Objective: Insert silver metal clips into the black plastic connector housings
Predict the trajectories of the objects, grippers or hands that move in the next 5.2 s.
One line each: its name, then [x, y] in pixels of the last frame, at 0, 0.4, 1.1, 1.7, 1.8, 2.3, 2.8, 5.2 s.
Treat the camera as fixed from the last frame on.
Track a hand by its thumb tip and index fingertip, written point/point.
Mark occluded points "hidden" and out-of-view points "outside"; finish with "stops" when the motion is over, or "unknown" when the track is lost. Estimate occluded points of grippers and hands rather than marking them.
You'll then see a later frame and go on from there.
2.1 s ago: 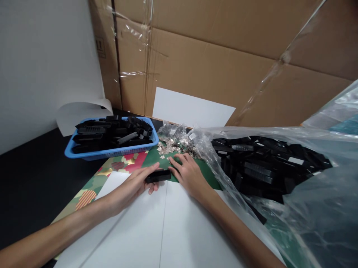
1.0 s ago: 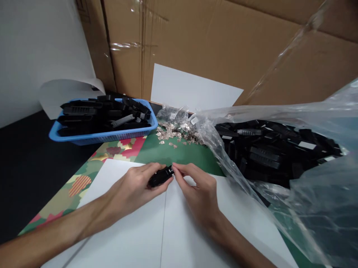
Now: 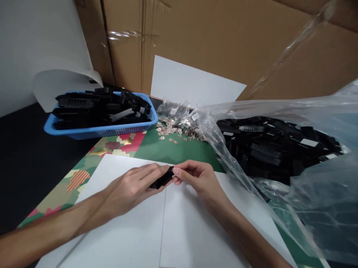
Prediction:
black plastic connector housing: [162, 178] [162, 179] [163, 180] [162, 181] [163, 182] [162, 176] [163, 166] hidden
left hand: [166, 184]/[172, 173] [165, 183]/[172, 174] [165, 185]/[172, 171] [164, 189]/[171, 175] [164, 189]/[171, 176] [166, 180]/[170, 171] [171, 161]/[171, 168] [180, 194]/[182, 181]
right hand: [174, 169]/[173, 171] [177, 171]/[173, 173] [177, 172]/[174, 173] [175, 173]/[173, 175] [174, 174]/[173, 176] [176, 172]/[176, 173] [184, 175]/[177, 160] [206, 226]/[203, 223]

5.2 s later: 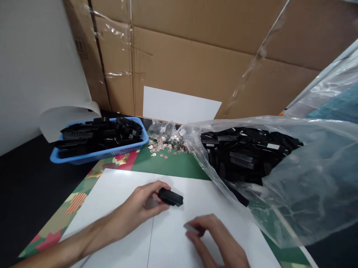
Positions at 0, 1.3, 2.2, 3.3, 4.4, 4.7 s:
black plastic connector housing: [171, 197] [172, 210] [160, 179] [162, 193] [162, 199] [162, 198]
small silver metal clip: hidden hidden hidden [169, 181] [174, 190] [173, 190]
left hand: [169, 205]/[171, 193] [165, 214]/[177, 206] [161, 187]/[161, 178] [162, 188]/[173, 194] [167, 188]/[157, 210] [168, 188]/[160, 208]
right hand: [191, 231]/[189, 228] [172, 162]/[170, 160] [175, 180]/[170, 176] [177, 187]/[167, 182] [175, 191]/[170, 191] [174, 191]/[172, 194]

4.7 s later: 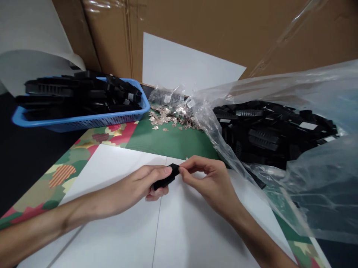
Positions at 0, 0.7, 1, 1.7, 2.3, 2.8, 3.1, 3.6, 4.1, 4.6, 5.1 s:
black plastic connector housing: [166, 177] [166, 177] [166, 177] [165, 177] [160, 171] [161, 177] [161, 174] [164, 169] [160, 169] [162, 171] [162, 178]
small silver metal clip: hidden hidden hidden hidden hidden hidden hidden hidden [178, 140] [180, 167] [180, 171]
left hand: [173, 166]/[162, 188] [173, 166]/[164, 187] [173, 165]/[162, 188] [173, 164]/[163, 185] [164, 158]/[141, 179] [166, 160]/[140, 180] [162, 164]/[149, 183] [168, 167]/[164, 168] [170, 177]/[171, 164] [167, 177]/[168, 169] [162, 184]/[171, 173]
right hand: [181, 169]/[177, 172] [180, 170]/[175, 170] [180, 170]/[176, 170] [178, 168]/[182, 173] [179, 177]/[174, 158] [198, 189]/[175, 172] [191, 186]/[197, 151] [192, 138]/[185, 132] [184, 144]/[177, 143] [189, 171]/[181, 175] [182, 175]/[181, 167]

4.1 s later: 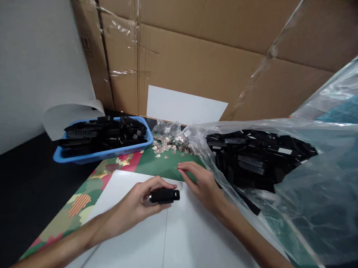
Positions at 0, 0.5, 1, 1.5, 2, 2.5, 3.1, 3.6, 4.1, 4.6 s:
black plastic connector housing: [164, 196] [165, 198] [166, 205] [167, 207] [163, 197] [161, 199] hidden hidden hidden hidden
black plastic connector housing: hidden hidden hidden hidden hidden hidden hidden [137, 131] [161, 170] [156, 163]
small silver metal clip: [178, 168] [180, 193] [180, 197] hidden hidden hidden hidden hidden hidden hidden
left hand: [172, 202]/[172, 191] [170, 203]/[170, 195] [166, 211]/[173, 199] [170, 210]/[188, 201] [172, 198]/[177, 194] [172, 201]/[175, 202] [131, 133]/[129, 122] [142, 133]/[146, 130] [164, 178]/[164, 173] [160, 165]/[156, 166]
right hand: [183, 171]/[177, 171] [187, 196]/[181, 201] [182, 201]/[181, 194] [179, 207]/[176, 198] [181, 204]/[176, 185] [181, 211]/[171, 195] [214, 184]/[215, 169] [174, 193]/[172, 189] [174, 187]/[173, 180] [170, 187]/[170, 185]

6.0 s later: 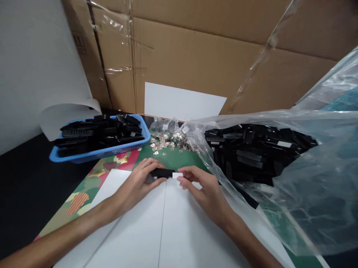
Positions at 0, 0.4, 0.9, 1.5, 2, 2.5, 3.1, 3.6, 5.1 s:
black plastic connector housing: [166, 174] [169, 184] [168, 186] [166, 179] [166, 178] [173, 189] [171, 189] [170, 190] [163, 191]
small silver metal clip: hidden hidden hidden hidden [186, 164] [187, 177] [182, 178] [180, 178] hidden
left hand: [165, 177]/[166, 172] [166, 188]/[169, 178] [166, 190]/[170, 179] [167, 183]/[170, 173] [167, 182]/[167, 171] [173, 179]/[178, 193] [172, 178]/[175, 195] [170, 179]/[176, 191] [176, 189]/[180, 194]
right hand: [181, 177]/[179, 174] [174, 188]/[171, 182] [173, 189]/[169, 183] [183, 152]/[181, 150] [189, 166]/[185, 166] [190, 181]/[189, 177] [187, 187]/[182, 183] [188, 187]/[183, 182] [190, 200]/[172, 182]

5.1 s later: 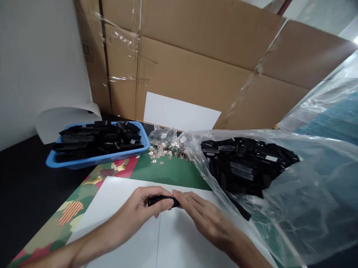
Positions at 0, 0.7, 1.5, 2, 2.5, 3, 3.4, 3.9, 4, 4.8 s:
black plastic connector housing: [163, 201] [157, 173] [158, 188] [160, 193] [163, 200] [165, 200] [165, 206] [163, 202] [163, 202] [161, 199]
small silver metal clip: hidden hidden [177, 180] [176, 185] [175, 193] [178, 193] [173, 196] [174, 195] [174, 195] [171, 191]
left hand: [176, 199]/[179, 204] [156, 166]/[157, 173] [162, 194]/[166, 184] [162, 198]/[168, 189] [164, 203]/[172, 194] [165, 206]/[174, 196] [163, 207]/[173, 196] [163, 204]/[170, 197] [163, 204]/[171, 197] [161, 203]/[167, 192]
right hand: [188, 211]/[173, 192] [169, 170]/[166, 169] [181, 181]/[179, 185] [178, 188]/[179, 186] [176, 194]/[174, 194] [183, 189]/[179, 196] [176, 197]/[175, 201] [176, 193]/[171, 195] [176, 194]/[170, 196] [177, 189]/[177, 211]

